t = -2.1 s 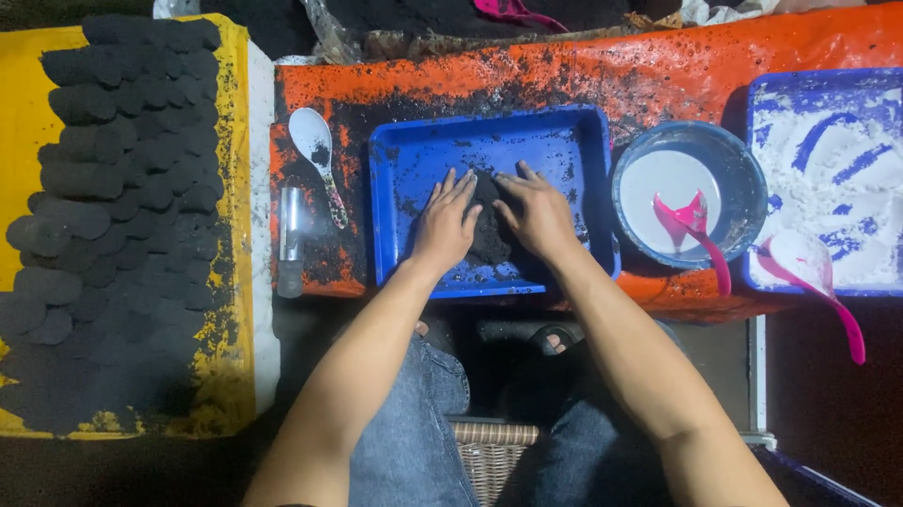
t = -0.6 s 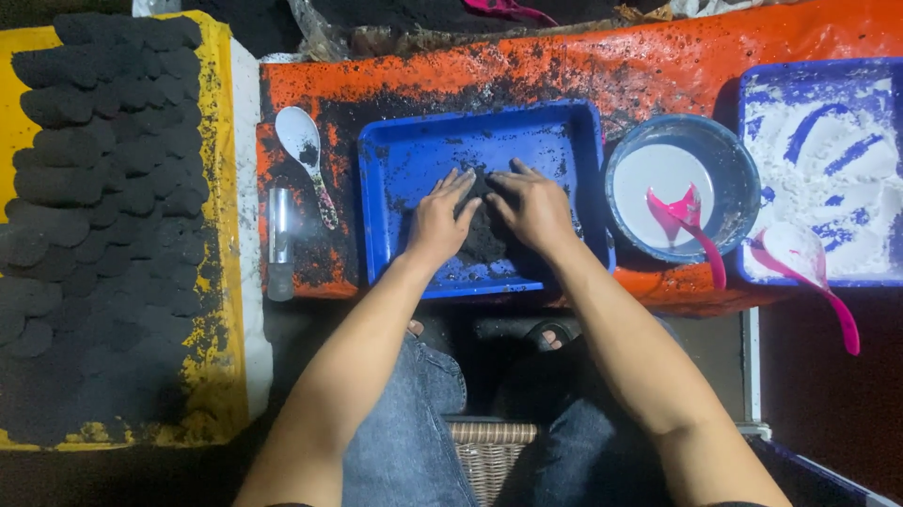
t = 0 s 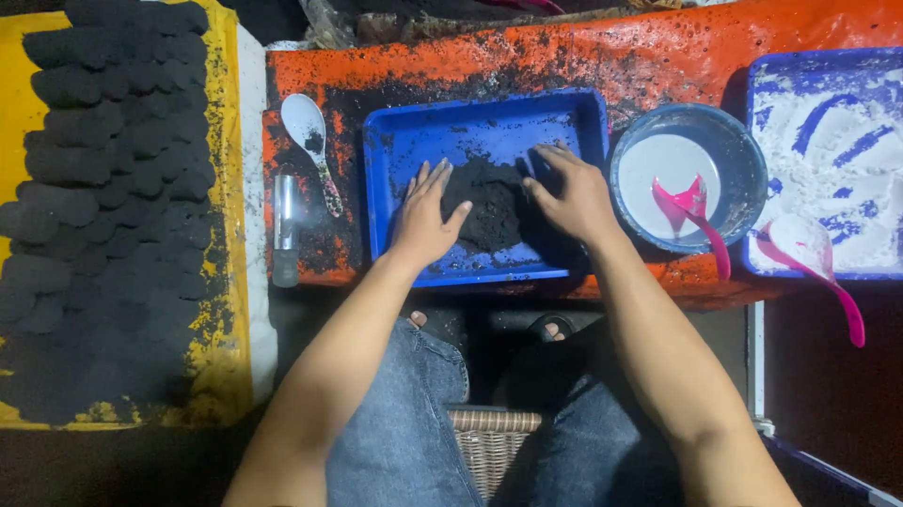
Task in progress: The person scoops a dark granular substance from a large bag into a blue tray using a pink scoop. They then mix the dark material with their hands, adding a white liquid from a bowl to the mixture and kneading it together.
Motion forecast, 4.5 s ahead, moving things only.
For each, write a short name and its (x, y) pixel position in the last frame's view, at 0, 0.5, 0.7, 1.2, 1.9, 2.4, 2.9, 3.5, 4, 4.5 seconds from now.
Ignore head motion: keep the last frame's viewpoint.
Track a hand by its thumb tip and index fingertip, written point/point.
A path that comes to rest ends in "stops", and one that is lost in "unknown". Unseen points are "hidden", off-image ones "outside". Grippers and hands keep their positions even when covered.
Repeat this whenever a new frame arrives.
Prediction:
left hand: (469, 204)/(452, 169) (480, 204)/(459, 169) (477, 204)/(468, 170) (474, 201)/(468, 169) (483, 204)/(465, 167) stops
right hand: (527, 181)/(533, 147) (505, 196)/(513, 167) (501, 198)/(503, 176) (500, 197)/(503, 178) (501, 204)/(513, 170) (495, 205)/(507, 169) (497, 206)/(507, 170) (497, 210)/(507, 171) (499, 219)/(506, 171) (503, 208)/(516, 167)

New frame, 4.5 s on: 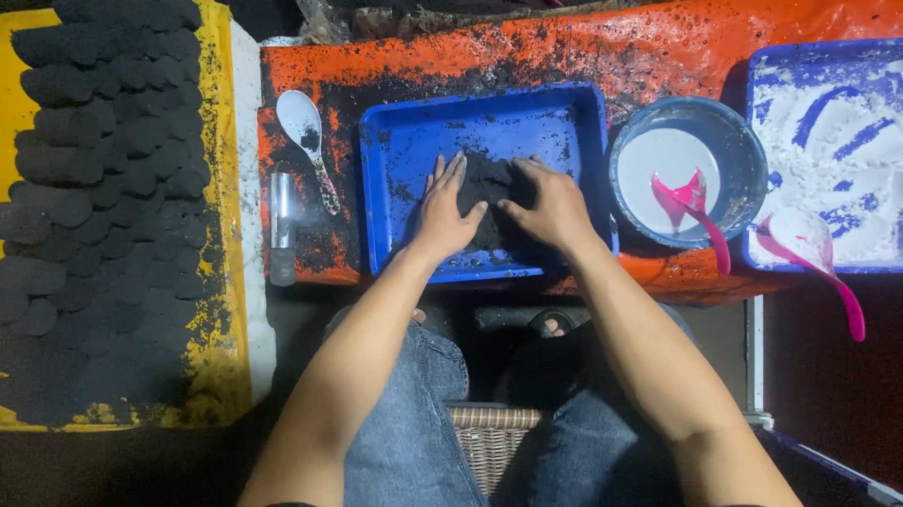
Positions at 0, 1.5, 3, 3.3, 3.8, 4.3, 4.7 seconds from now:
left hand: (483, 205)/(463, 160) (487, 198)/(467, 159) (488, 180)/(486, 157) (486, 191)/(478, 156) (475, 196)/(473, 161) (483, 207)/(467, 161) (433, 172)/(424, 177)
right hand: (501, 203)/(514, 162) (498, 199)/(499, 166) (499, 184)/(499, 165) (505, 187)/(507, 158) (510, 200)/(513, 161) (504, 211)/(510, 160) (550, 171)/(552, 166)

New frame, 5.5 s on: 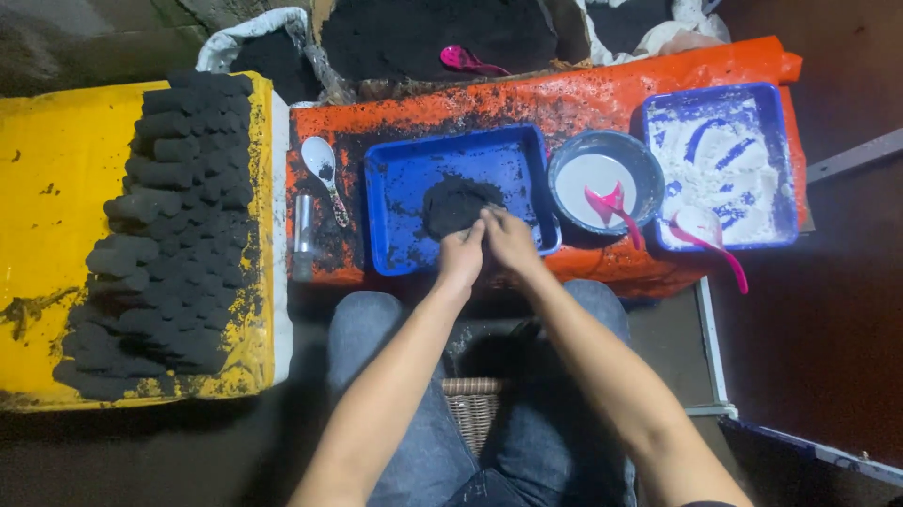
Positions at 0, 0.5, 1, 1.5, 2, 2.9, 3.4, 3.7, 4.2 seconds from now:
blue-grey plastic bowl: (605, 184) (605, 184) (608, 180) (598, 168) (490, 202) (435, 214) (434, 218) (440, 218) (432, 216)
pink plastic scoop: (612, 208) (612, 208) (610, 208) (607, 195) (514, 220) (485, 218) (465, 243) (450, 245) (440, 214)
left hand: (485, 217)/(486, 227) (547, 178)/(536, 176) (553, 172)/(548, 169) (542, 156)/(531, 155) (433, 205)/(413, 200) (382, 219)/(374, 211) (387, 224)/(377, 214) (392, 223)/(380, 216) (383, 225)/(374, 217)
right hand: (481, 206)/(481, 209) (651, 230)/(656, 238) (635, 224)/(638, 229) (629, 211)/(632, 217) (555, 224)/(559, 224) (505, 222)/(512, 219) (484, 243)/(490, 242) (468, 242)/(473, 241) (471, 224)/(473, 223)

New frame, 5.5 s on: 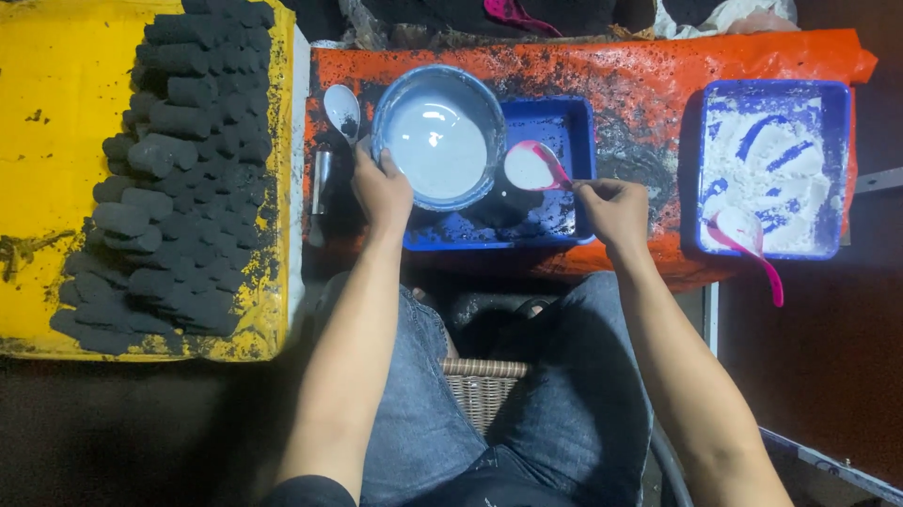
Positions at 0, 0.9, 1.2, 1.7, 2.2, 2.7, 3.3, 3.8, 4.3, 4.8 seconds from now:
blue-grey plastic bowl: (439, 138) (433, 130) (434, 129) (442, 129) (457, 135) (456, 135) (465, 136) (455, 131) (444, 123) (440, 120)
pink plastic scoop: (538, 168) (539, 175) (537, 173) (529, 170) (503, 142) (481, 169) (459, 171) (488, 148) (539, 162) (536, 173)
left hand: (384, 148)/(367, 141) (378, 144)/(360, 137) (378, 142)/(362, 136) (387, 141)/(368, 135) (401, 137)/(383, 128) (403, 140)/(386, 131) (407, 138)/(390, 129) (402, 137)/(382, 128) (390, 135)/(371, 127) (383, 134)/(365, 128)
right hand: (578, 189)/(576, 183) (573, 195)/(572, 189) (568, 193)/(566, 187) (555, 193)/(556, 187) (524, 159)/(526, 152) (500, 178)/(505, 178) (487, 179)/(488, 177) (522, 170)/(519, 166) (576, 182)/(580, 178) (572, 193)/(571, 188)

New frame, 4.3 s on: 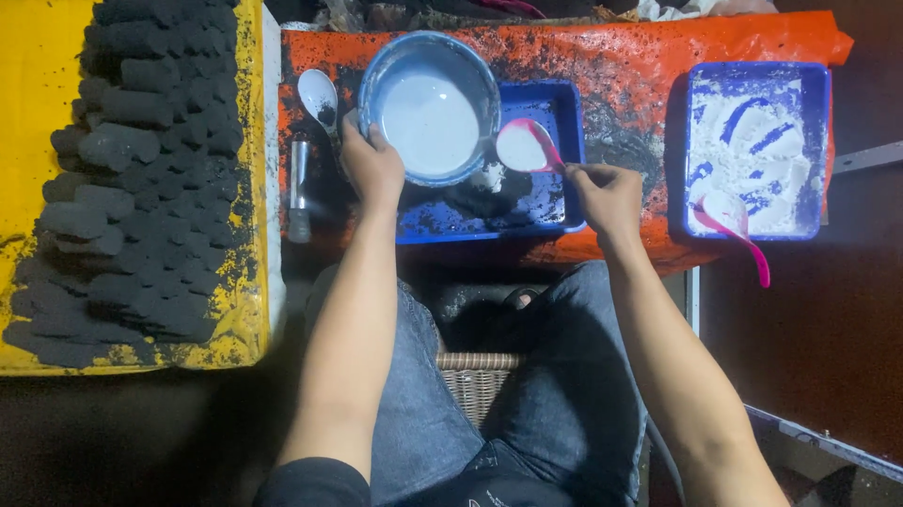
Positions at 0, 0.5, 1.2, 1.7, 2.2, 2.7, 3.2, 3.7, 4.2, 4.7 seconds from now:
blue-grey plastic bowl: (429, 108) (425, 106) (421, 105) (427, 105) (436, 107) (438, 113) (452, 117) (444, 114) (429, 105) (424, 103)
pink plastic scoop: (531, 148) (528, 159) (523, 160) (515, 144) (484, 121) (461, 153) (446, 154) (490, 135) (530, 157) (532, 159)
left hand: (372, 122)/(351, 114) (365, 121)/(346, 115) (363, 122)/(342, 116) (368, 123)/(349, 114) (379, 121)/(362, 110) (383, 122)/(367, 111) (392, 123)/(375, 112) (383, 121)/(365, 113) (368, 121)/(348, 115) (365, 121)/(344, 116)
right hand: (570, 167)/(572, 163) (565, 179)/(563, 174) (556, 180)/(555, 174) (548, 166)/(544, 160) (508, 139)/(508, 134) (480, 163)/(480, 162) (479, 158)/(484, 156) (530, 151)/(529, 147) (566, 178)/(566, 175) (567, 179)/(567, 175)

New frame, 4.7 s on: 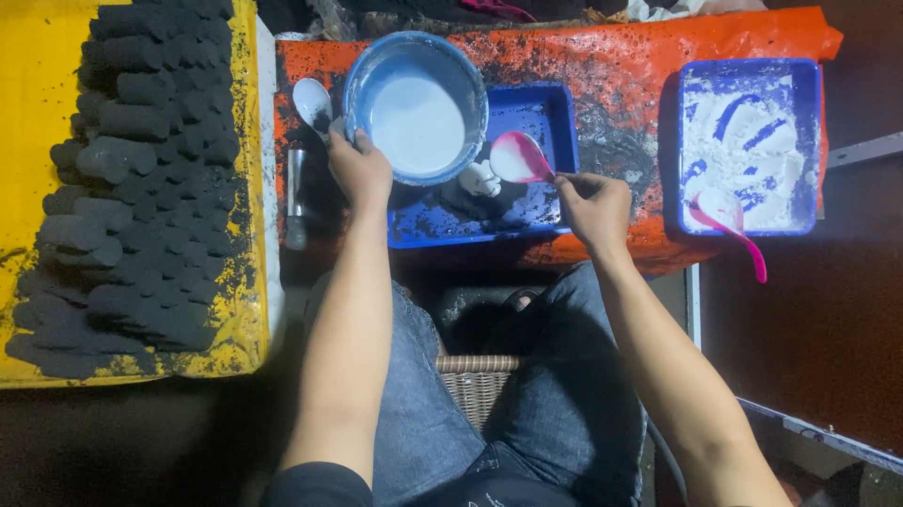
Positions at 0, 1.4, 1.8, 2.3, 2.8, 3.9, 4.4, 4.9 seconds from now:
blue-grey plastic bowl: (416, 108) (428, 114) (465, 136) (595, 143) (648, 161) (641, 170) stops
pink plastic scoop: (523, 161) (492, 131) (499, 160) (611, 169) (654, 187) stops
left hand: (358, 128)/(338, 124) (367, 128)/(351, 120) (405, 143)/(394, 132) (532, 134)/(522, 122) (597, 145)/(583, 137) (579, 183)/(572, 184) (552, 220)/(534, 218) (502, 158)/(509, 154)
right hand: (559, 180)/(559, 176) (529, 144)/(531, 145) (526, 165)/(530, 161) (625, 187)/(642, 184) (663, 206)/(682, 203) (620, 204)/(604, 201) (505, 223)/(491, 216) (507, 189)/(514, 151)

